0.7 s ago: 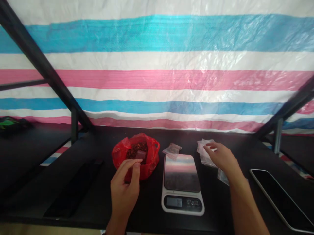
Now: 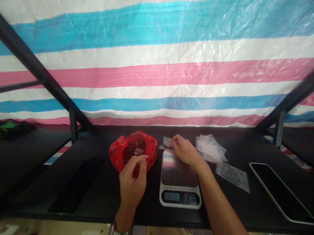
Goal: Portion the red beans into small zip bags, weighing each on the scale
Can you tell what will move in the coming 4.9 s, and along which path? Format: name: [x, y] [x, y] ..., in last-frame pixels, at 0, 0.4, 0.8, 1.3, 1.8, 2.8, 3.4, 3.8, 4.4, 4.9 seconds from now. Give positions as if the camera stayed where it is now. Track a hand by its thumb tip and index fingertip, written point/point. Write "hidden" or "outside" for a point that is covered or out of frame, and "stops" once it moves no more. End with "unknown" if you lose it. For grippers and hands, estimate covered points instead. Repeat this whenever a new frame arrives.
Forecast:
small clear zip bag: [168, 142] [168, 140] [151, 157] [136, 160] [102, 166] [113, 179] [119, 183] [117, 183] [101, 180] [100, 176]
small clear plastic scoop cup: [139, 151] [139, 151] [139, 151] [139, 151] [139, 151] [145, 150] [147, 153] [145, 153] [143, 153] [134, 155]
left hand: [143, 158]/[148, 158] [141, 159]/[145, 158] [164, 163]/[153, 147] [142, 161]/[136, 151] [108, 161]/[96, 155] [126, 178]/[129, 172] [132, 182]/[135, 176] [129, 178]/[131, 172] [108, 173]/[113, 167] [104, 169]/[111, 164]
right hand: [174, 139]/[172, 141] [171, 138]/[171, 141] [156, 154]/[155, 158] [175, 135]/[173, 140] [171, 137]/[169, 138] [146, 153]/[143, 151] [153, 156]/[145, 154] [148, 159]/[140, 158] [147, 155]/[142, 153] [139, 156]/[131, 151]

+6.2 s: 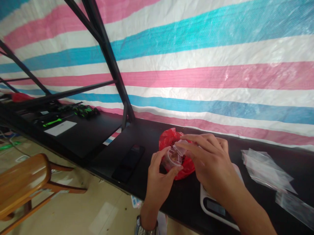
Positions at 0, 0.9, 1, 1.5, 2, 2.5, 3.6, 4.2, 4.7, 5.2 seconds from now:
small clear zip bag: [172, 159] [159, 158] [158, 157] [157, 156] [171, 160] [167, 159] [170, 186] [160, 170] [158, 170] [157, 170]
small clear plastic scoop cup: [180, 148] [173, 151] [173, 154] [176, 150] [177, 154] [183, 144] [185, 160] [173, 162] [173, 160] [174, 163]
left hand: [177, 164]/[171, 149] [160, 154]/[160, 148] [157, 154]/[157, 148] [162, 157]/[155, 149] [173, 164]/[171, 151] [168, 162]/[165, 150] [180, 180]/[178, 175] [164, 162]/[164, 159] [161, 162]/[162, 159] [159, 162]/[160, 159]
right hand: [192, 148]/[176, 145] [178, 154]/[170, 149] [176, 155]/[168, 150] [178, 154]/[172, 149] [188, 154]/[174, 149] [190, 146]/[178, 143] [191, 162]/[180, 158] [176, 164]/[168, 158] [173, 162]/[166, 156] [177, 169]/[165, 164]

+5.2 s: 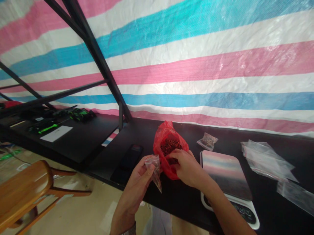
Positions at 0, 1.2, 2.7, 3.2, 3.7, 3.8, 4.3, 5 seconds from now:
small clear zip bag: [155, 170] [163, 162] [159, 164] [153, 162] [173, 162] [179, 163] [206, 154] [227, 172]
small clear plastic scoop cup: [172, 161] [166, 153] [161, 156] [176, 148] stops
left hand: [156, 161]/[158, 157] [169, 166]/[164, 151] [162, 167]/[160, 154] [157, 164]/[154, 150] [172, 161]/[170, 143] [177, 160]/[174, 141] [200, 151]/[206, 146] [191, 150]/[196, 151]
right hand: [176, 166]/[163, 162] [176, 157]/[156, 152] [172, 155]/[157, 154] [179, 149]/[171, 144] [177, 154]/[169, 150] [181, 155]/[175, 152] [215, 147]/[207, 149] [233, 152]/[227, 154]

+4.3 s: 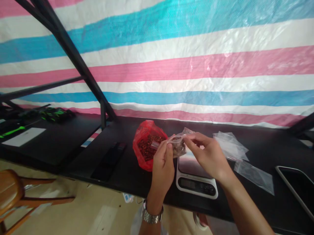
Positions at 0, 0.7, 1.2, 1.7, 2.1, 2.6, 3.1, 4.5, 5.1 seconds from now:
small clear zip bag: [177, 145] [197, 159] [197, 159] [197, 159] [197, 158] [165, 152] [159, 156] [158, 158] [155, 157]
left hand: [171, 143]/[179, 138] [165, 143]/[172, 144] [155, 144]/[162, 146] [157, 145]/[165, 148] [163, 145]/[169, 147] [156, 141]/[165, 145] [154, 145]/[159, 150] [149, 149]/[153, 150] [149, 147]/[154, 152]
right hand: [183, 139]/[179, 141] [203, 143]/[200, 145] [214, 135]/[212, 138] [201, 143]/[198, 145] [199, 141]/[199, 147] [165, 137]/[165, 136] [155, 144]/[156, 142] [153, 148]/[153, 142] [152, 148]/[152, 141]

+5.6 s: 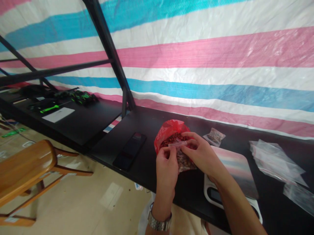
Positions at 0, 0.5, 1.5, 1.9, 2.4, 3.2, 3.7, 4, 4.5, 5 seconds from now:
small clear zip bag: [182, 156] [189, 143] [236, 165] [236, 165] [235, 165] [183, 152] [178, 152] [180, 153] [215, 153] [227, 167]
left hand: [177, 143]/[176, 151] [182, 144]/[184, 131] [200, 142]/[205, 148] [194, 142]/[197, 149] [185, 143]/[191, 150] [179, 144]/[183, 143] [176, 145]/[179, 144] [175, 142]/[179, 146] [205, 150]/[210, 138] [203, 146]/[206, 133]
right hand: [180, 145]/[180, 135] [195, 140]/[192, 135] [267, 147]/[256, 143] [260, 143]/[248, 142] [241, 153]/[238, 156] [183, 145]/[183, 140] [178, 144]/[180, 139] [181, 142]/[180, 141] [221, 149]/[215, 150] [241, 158]/[233, 155]

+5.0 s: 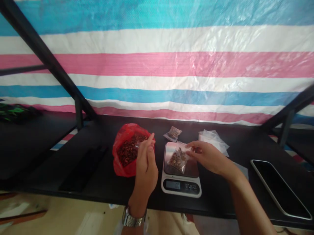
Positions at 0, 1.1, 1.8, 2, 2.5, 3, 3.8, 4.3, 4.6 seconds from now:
small clear zip bag: [179, 159] [179, 160] [180, 158] [174, 155] [161, 153] [162, 155] [164, 157] [183, 128] [170, 134]
left hand: [150, 146]/[155, 134] [127, 150]/[140, 148] [128, 150]/[141, 150] [154, 148]/[158, 144] [154, 143]/[163, 150] [157, 145]/[165, 148] [161, 148]/[166, 152] [125, 151]/[135, 150] [103, 155]/[114, 154]
right hand: [186, 149]/[184, 148] [193, 141]/[191, 146] [188, 144]/[189, 150] [181, 145]/[183, 151] [165, 143]/[169, 143] [163, 142]/[167, 137] [162, 148]/[160, 137] [179, 124]/[179, 123] [169, 129]/[169, 130]

